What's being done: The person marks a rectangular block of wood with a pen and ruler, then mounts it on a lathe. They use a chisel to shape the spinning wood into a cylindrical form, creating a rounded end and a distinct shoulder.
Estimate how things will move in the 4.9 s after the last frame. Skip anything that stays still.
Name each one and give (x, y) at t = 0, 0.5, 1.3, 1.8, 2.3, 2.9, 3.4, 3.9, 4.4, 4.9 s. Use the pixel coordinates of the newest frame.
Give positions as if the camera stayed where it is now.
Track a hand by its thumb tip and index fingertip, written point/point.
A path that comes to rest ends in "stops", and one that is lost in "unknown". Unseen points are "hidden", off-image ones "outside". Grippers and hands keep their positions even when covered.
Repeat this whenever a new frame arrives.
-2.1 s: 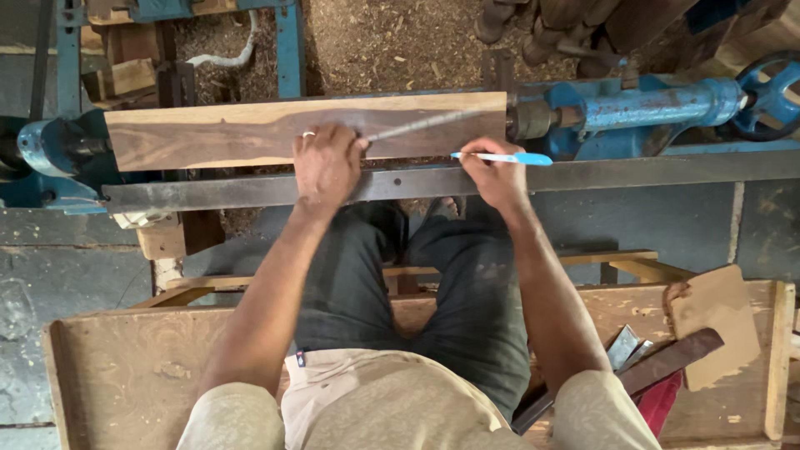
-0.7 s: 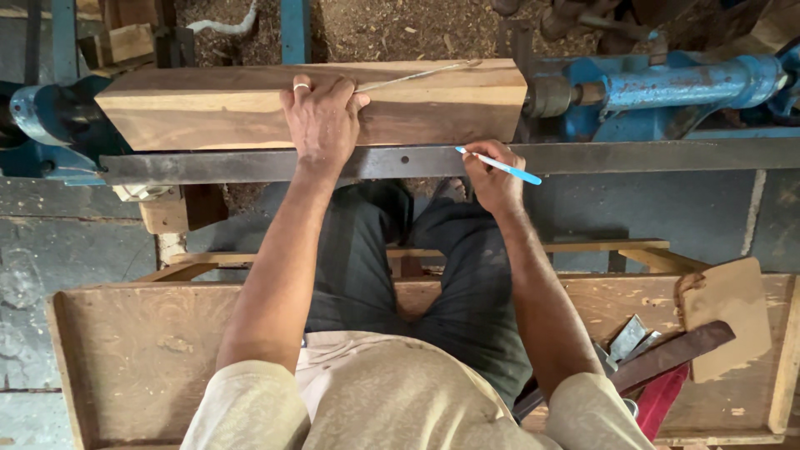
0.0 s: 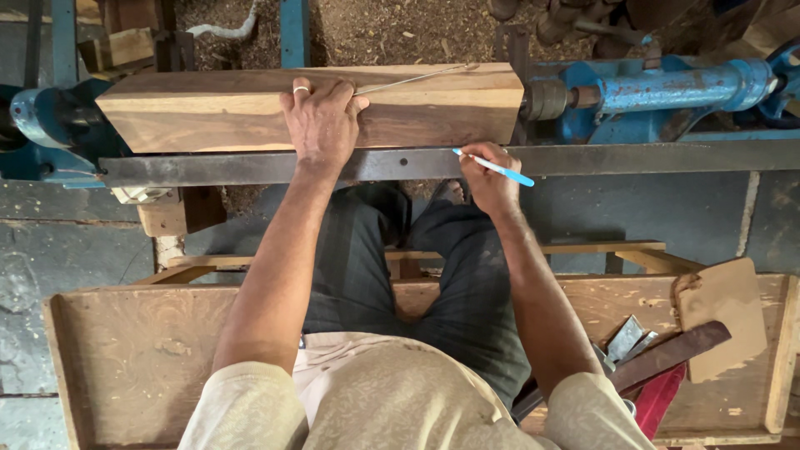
thin steel ruler: (410, 80) (409, 79) (408, 75) (410, 73) (386, 248) (395, 257) stops
blue pen cap: (520, 179) (521, 178) (523, 178) (525, 184) (534, 166) (530, 172) stops
left hand: (363, 98)/(349, 95) (364, 96)/(350, 90) (363, 94)/(350, 90) (363, 89)/(350, 90) (344, 253)/(341, 255) (359, 263)/(347, 256) stops
right hand: (465, 158)/(466, 154) (464, 156)/(466, 153) (466, 160)/(466, 158) (467, 176)/(466, 173) (471, 146)/(475, 140) (471, 155)/(469, 151) (472, 156)/(472, 154) (473, 165)/(472, 162) (474, 168)/(474, 164) (473, 153)/(473, 148)

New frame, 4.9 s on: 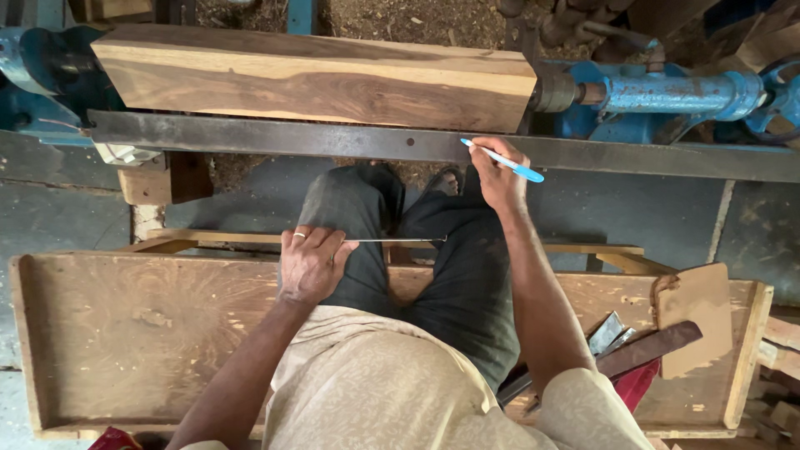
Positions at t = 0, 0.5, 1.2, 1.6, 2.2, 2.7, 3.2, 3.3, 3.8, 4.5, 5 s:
white and blue pen: (501, 160) (514, 157) (339, 139) (312, 131) (308, 132) (310, 137) (307, 130) (307, 129) (357, 179) (433, 292) (505, 350)
thin steel ruler: (392, 240) (320, 190) (310, 199) (307, 198) (311, 199) (310, 196) (310, 196) (309, 195) (302, 191) (393, 287) hidden
blue pen cap: (529, 174) (544, 170) (373, 142) (341, 137) (337, 135) (338, 133) (335, 137) (335, 136) (382, 195) (440, 329) (533, 380)
left hand: (355, 245)/(343, 238) (289, 219)/(283, 224) (282, 226)/(280, 232) (282, 226)/(280, 230) (285, 226)/(284, 228) (283, 224)/(282, 227) (285, 225)/(282, 228) (284, 224)/(281, 227) (277, 220)/(276, 229) (405, 302)/(393, 266) (513, 414)/(544, 389)
right hand: (474, 147)/(475, 142) (480, 143)/(481, 141) (302, 139)/(307, 135) (276, 127)/(280, 124) (275, 129)/(278, 128) (276, 136)/(280, 135) (274, 128)/(278, 126) (274, 124)/(278, 120) (324, 172)/(324, 165) (423, 275)/(417, 247) (511, 343)/(480, 321)

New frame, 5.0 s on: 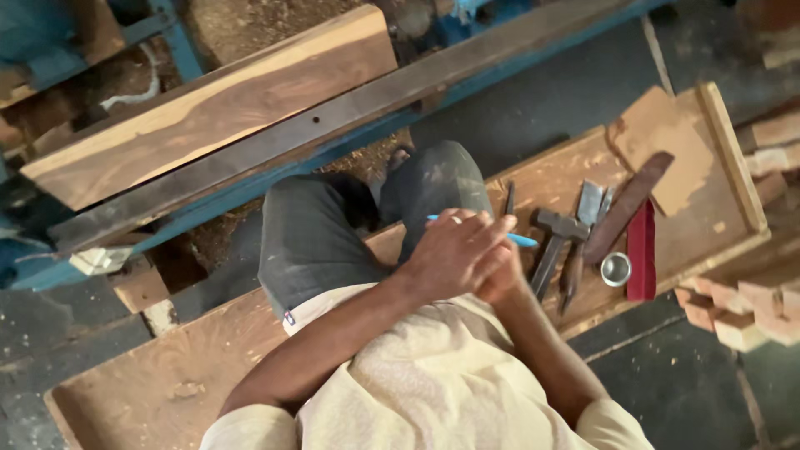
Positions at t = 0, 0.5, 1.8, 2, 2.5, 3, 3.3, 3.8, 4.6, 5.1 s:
white and blue pen: (488, 230) (551, 324) (503, 294) (504, 293) (563, 224) (436, 218) (416, 208) (419, 182) (423, 192) (537, 291)
blue pen cap: (522, 240) (569, 341) (501, 311) (505, 311) (601, 212) (423, 180) (410, 201) (349, 167) (387, 185) hidden
left hand: (502, 255)/(509, 217) (509, 336)/(516, 320) (485, 393)/(485, 364) (497, 370)/(493, 347) (470, 210)/(466, 197) (441, 179)/(452, 177) (418, 201)/(431, 193) (324, 154)/(343, 156) (365, 171)/(385, 178) (453, 212)/(458, 212)
right hand: (488, 220)/(457, 220) (534, 309)/(532, 293) (519, 273)/(500, 272) (500, 276)/(494, 269) (538, 222)/(532, 208) (431, 203)/(419, 201) (418, 217)/(406, 215) (457, 188)/(450, 178) (447, 198)/(442, 192) (544, 299)/(532, 307)

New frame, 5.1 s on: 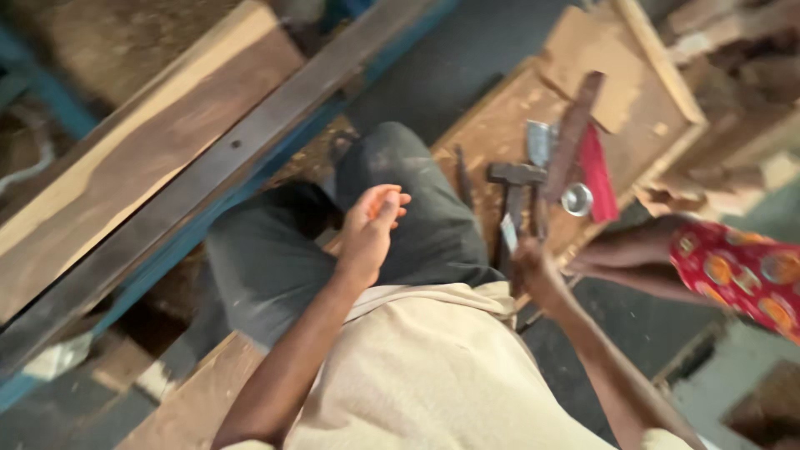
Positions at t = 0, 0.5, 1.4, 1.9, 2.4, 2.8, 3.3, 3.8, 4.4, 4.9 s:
rectangular wooden block: (131, 162) (131, 162) (131, 162) (131, 162) (131, 162) (131, 162) (121, 182) (105, 175) stops
long flat steel chisel: (464, 181) (464, 181) hidden hidden (494, 189) (498, 181) (521, 193) (341, 203) (321, 202) (310, 189)
left hand: (394, 195)/(402, 191) (472, 290)/(476, 284) (165, 315)/(177, 311) (80, 359)/(111, 329) (51, 403)/(87, 376) (103, 124)/(93, 127) (202, 148)/(205, 166) (287, 246)/(283, 243) (299, 166)/(301, 142) (290, 158)/(292, 135)
right hand: (519, 241)/(510, 251) (468, 277)/(464, 269) (476, 224)/(472, 209) (463, 203)/(466, 204) (538, 200)/(535, 214) (542, 196)/(532, 205) (535, 217)/(538, 219) (376, 203)/(368, 205) (357, 201)/(347, 207) (355, 207)/(346, 185)

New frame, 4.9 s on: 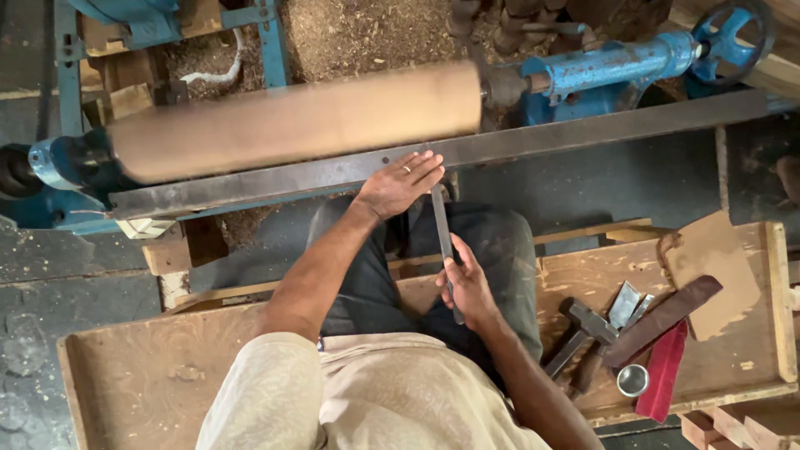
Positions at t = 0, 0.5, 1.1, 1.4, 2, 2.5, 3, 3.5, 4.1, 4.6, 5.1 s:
long flat steel chisel: (445, 240) (446, 239) (446, 236) (445, 217) (450, 236) (459, 243) (451, 238) (454, 241) (458, 232) (461, 232) (463, 226)
left hand: (423, 186)/(438, 170) (426, 184)/(440, 166) (429, 186)/(439, 163) (421, 187)/(427, 163) (435, 202)/(440, 182) (436, 207)/(448, 189) (419, 210)/(424, 194) (443, 188)/(464, 171) (439, 186)/(457, 167) stops
right hand: (447, 261)/(449, 235) (447, 259)/(450, 233) (446, 257)/(449, 231) (453, 273)/(456, 244) (460, 296)/(466, 262) (465, 291)/(473, 267) (457, 278)/(460, 251) (453, 267)/(459, 242) (464, 263)/(467, 237) (470, 264)/(470, 237) (470, 258)/(470, 232)

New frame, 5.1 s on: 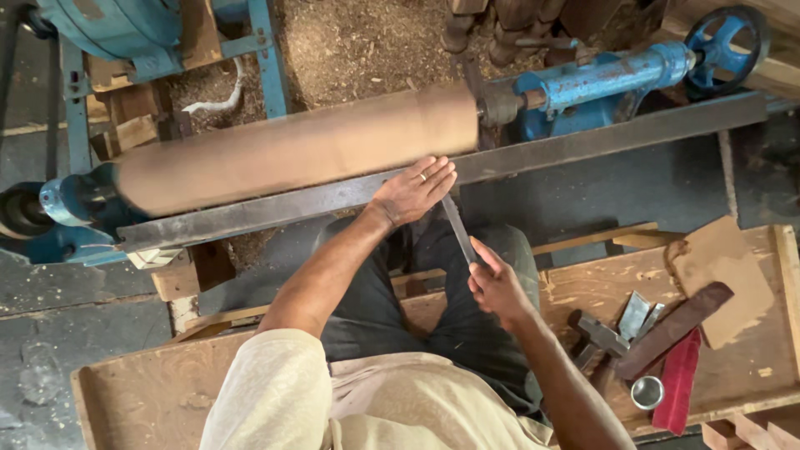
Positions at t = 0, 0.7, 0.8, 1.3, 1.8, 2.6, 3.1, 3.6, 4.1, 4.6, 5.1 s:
long flat steel chisel: (461, 235) (452, 244) (455, 242) (463, 233) (473, 227) (460, 236) (465, 239) (475, 232) (487, 221) (469, 233) (459, 231)
left hand: (433, 195)/(450, 174) (441, 191)/(466, 171) (444, 190)/(468, 170) (443, 189)/(459, 168) (443, 188)/(455, 165) (445, 188)/(460, 166) (453, 188)/(471, 164) (454, 184)/(469, 160) (455, 182)/(467, 157) (456, 184)/(478, 158) (450, 181)/(481, 158)
right hand: (470, 267)/(470, 240) (447, 271)/(456, 245) (451, 271)/(460, 244) (467, 266)/(469, 238) (484, 259)/(482, 231) (460, 265)/(464, 239) (464, 266)/(471, 240) (478, 261)/(480, 233) (499, 249)/(495, 221) (468, 262)/(472, 236) (453, 259)/(462, 234)

